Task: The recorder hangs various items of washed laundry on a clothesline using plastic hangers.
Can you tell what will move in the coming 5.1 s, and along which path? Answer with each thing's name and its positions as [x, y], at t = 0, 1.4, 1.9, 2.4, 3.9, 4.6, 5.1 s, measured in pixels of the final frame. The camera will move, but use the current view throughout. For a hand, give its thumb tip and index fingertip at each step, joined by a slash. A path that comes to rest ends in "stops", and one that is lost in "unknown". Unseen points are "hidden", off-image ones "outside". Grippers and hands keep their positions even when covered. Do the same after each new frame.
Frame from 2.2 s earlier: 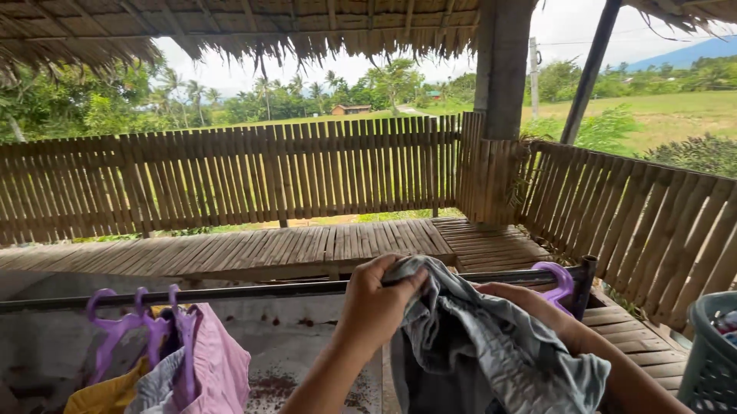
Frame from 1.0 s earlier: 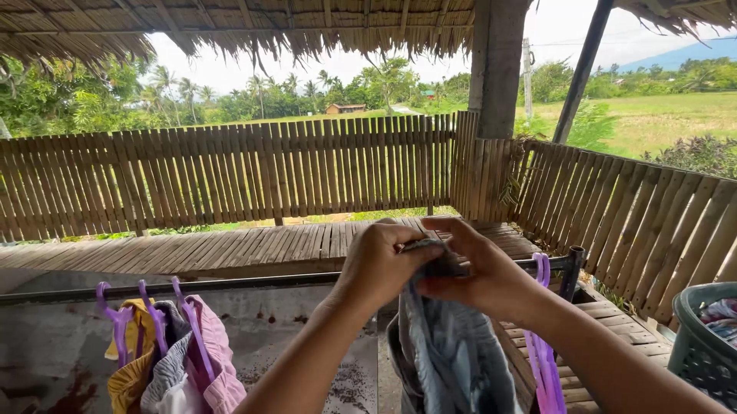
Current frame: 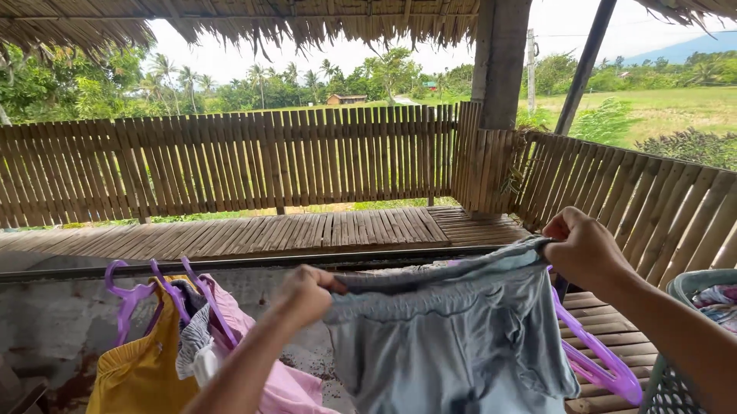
gray-blue shorts: [449, 339] [366, 322] [395, 320] [407, 299] [468, 334] [431, 343] [371, 345]
light purple plastic hanger: [587, 339] [528, 271] [560, 283] [654, 216] [423, 230] [401, 244] [361, 286]
yellow shorts: [138, 368] [138, 368] [138, 368] [138, 368] [138, 368] [138, 368] [38, 372]
gray and white shorts: [198, 345] [198, 345] [198, 345] [198, 345] [198, 345] [198, 345] [89, 394]
pink shorts: [265, 362] [265, 362] [265, 362] [265, 362] [265, 362] [265, 362] [253, 346]
purple plastic hanger: [130, 299] [130, 299] [130, 299] [130, 299] [130, 299] [130, 299] [111, 284]
purple plastic hanger: [174, 294] [174, 294] [174, 294] [174, 294] [174, 294] [174, 294] [152, 271]
left hand: [323, 300]/[344, 292] [378, 255]/[386, 229] [390, 252]/[402, 224] [412, 206]/[422, 192] [367, 255]/[380, 238] [325, 258]/[350, 240] [216, 297]/[203, 287]
right hand: [553, 249]/[552, 239] [552, 305]/[556, 292] [593, 323]/[592, 320] [668, 281]/[652, 284] [524, 261]/[537, 250] [500, 290]/[503, 280] [409, 336]/[408, 325]

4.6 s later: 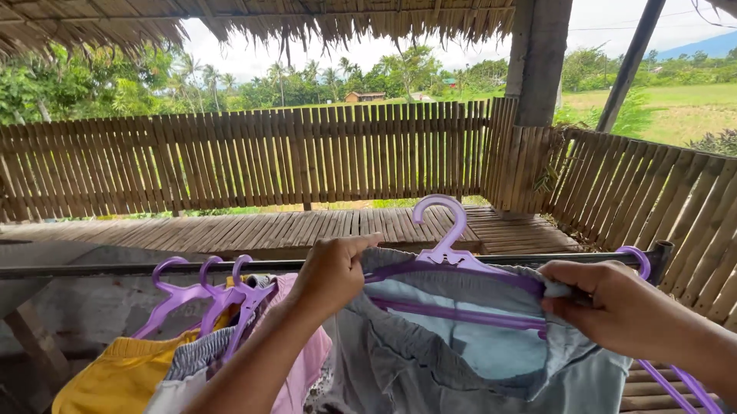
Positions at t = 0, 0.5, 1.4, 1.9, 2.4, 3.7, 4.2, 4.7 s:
gray-blue shorts: [472, 356] [406, 354] [247, 344] [141, 340] hidden hidden hidden hidden
light purple plastic hanger: [446, 258] [400, 295] [211, 305] [126, 324] hidden hidden hidden hidden
yellow shorts: [121, 374] [117, 379] [153, 302] [34, 316] hidden hidden hidden hidden
gray and white shorts: [184, 377] [156, 399] [140, 352] [50, 359] hidden hidden hidden hidden
pink shorts: [294, 356] [280, 348] [101, 393] hidden hidden hidden hidden hidden
purple plastic hanger: [176, 297] [167, 290] [123, 304] [10, 304] hidden hidden hidden hidden
purple plastic hanger: [222, 298] [206, 280] [118, 299] [32, 303] hidden hidden hidden hidden
purple plastic hanger: [252, 298] [252, 286] [163, 300] [85, 313] hidden hidden hidden hidden
left hand: [364, 266]/[387, 249] [256, 302]/[243, 291] [141, 352]/[138, 356] [44, 351]/[26, 341] unknown
right hand: [544, 304]/[546, 294] [445, 346]/[442, 335] [173, 379]/[206, 334] [118, 379]/[144, 379] [327, 267]/[328, 265] outside outside outside

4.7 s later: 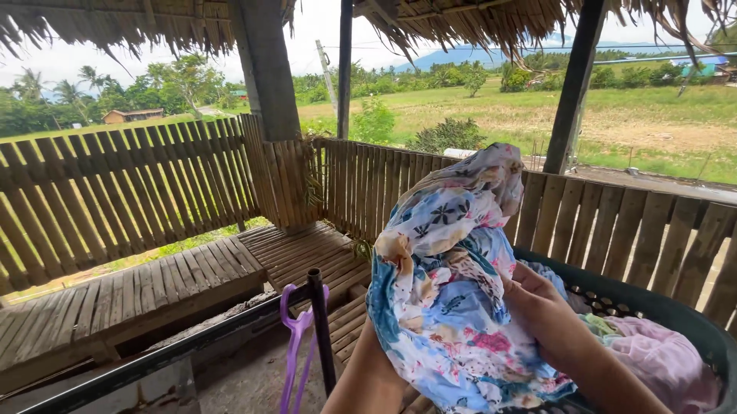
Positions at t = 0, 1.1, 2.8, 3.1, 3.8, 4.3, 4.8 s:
floral dress: [455, 287] [414, 385] hidden [484, 358] outside outside outside
left hand: [390, 263]/[417, 258] [224, 367]/[268, 360] unknown
right hand: [501, 271]/[487, 265] [490, 233]/[462, 237] unknown

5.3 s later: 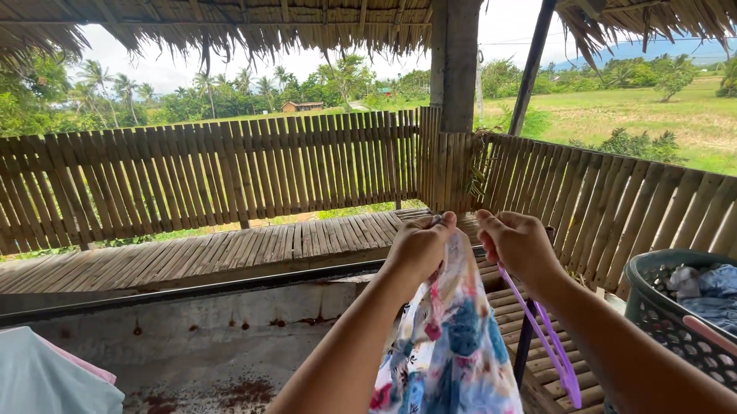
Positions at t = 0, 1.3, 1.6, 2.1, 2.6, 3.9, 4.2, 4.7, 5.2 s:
floral dress: [449, 339] [417, 347] [426, 340] [411, 333] [410, 324] [446, 350] [450, 350] [451, 351] [437, 347]
purple plastic hanger: [544, 328] [544, 328] [509, 272] [525, 260] [681, 157] [508, 247] [516, 259] hidden [420, 220]
left hand: [454, 218]/[451, 247] [355, 273]/[352, 271] [399, 266]/[400, 259] [409, 254]/[413, 243] [430, 235]/[430, 213] [351, 266]/[355, 258] [359, 276]/[367, 261] [426, 266]/[397, 237] [416, 257]/[398, 240]
right hand: [478, 217]/[481, 245] [504, 305]/[493, 290] [518, 283]/[522, 280] [543, 290]/[544, 296] [685, 264]/[678, 264] [538, 298]/[531, 293] [550, 313]/[540, 302] [502, 278]/[505, 282] [570, 247]/[555, 245]

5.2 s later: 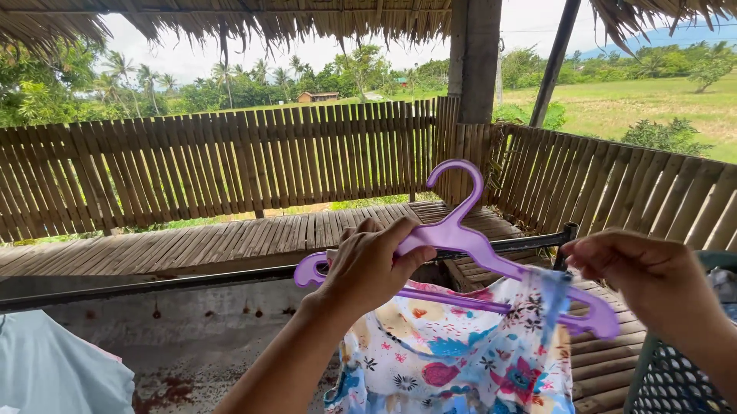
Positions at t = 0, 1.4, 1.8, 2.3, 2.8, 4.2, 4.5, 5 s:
floral dress: [455, 351] [333, 377] [223, 405] [178, 388] [197, 302] hidden hidden hidden
purple plastic hanger: [449, 237] [311, 291] [207, 309] [176, 317] hidden hidden hidden hidden
left hand: [435, 257]/[417, 239] [332, 292]/[300, 298] [237, 327]/[224, 310] [171, 338]/[185, 328] [428, 343]/[431, 326] outside outside unknown
right hand: [599, 251]/[582, 248] [365, 345]/[365, 336] [248, 363]/[245, 341] [186, 398]/[203, 353] [511, 334]/[508, 328] unknown

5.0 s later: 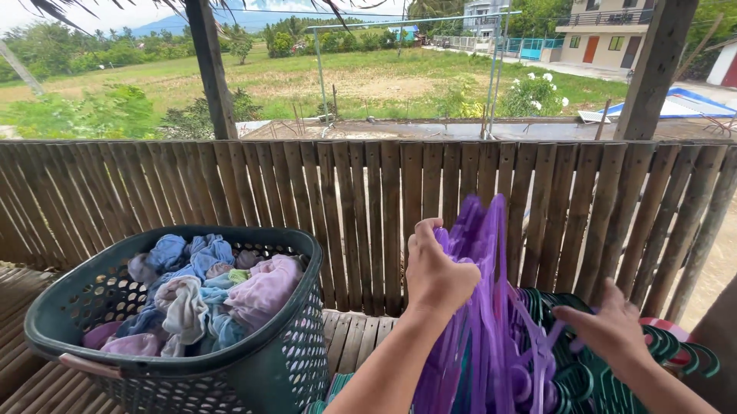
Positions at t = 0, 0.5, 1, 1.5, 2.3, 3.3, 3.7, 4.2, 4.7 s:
bunch of purple hangers: [478, 316] [381, 339] outside outside outside outside stops
light blue garment: [205, 259] [205, 259] [205, 259] [205, 259] [205, 259] [226, 275] [164, 267] [151, 289] [46, 317]
left hand: [460, 269]/[433, 223] [383, 305]/[400, 228] outside outside outside [152, 330]/[139, 318] [123, 263]/[188, 265] [145, 246]/[151, 232] outside/[18, 350]
right hand: [555, 309]/[603, 278] [436, 332]/[416, 276] outside/[69, 369] outside outside [223, 295]/[216, 288] [170, 228]/[167, 236] [241, 230]/[221, 258] [74, 235]/[48, 249]

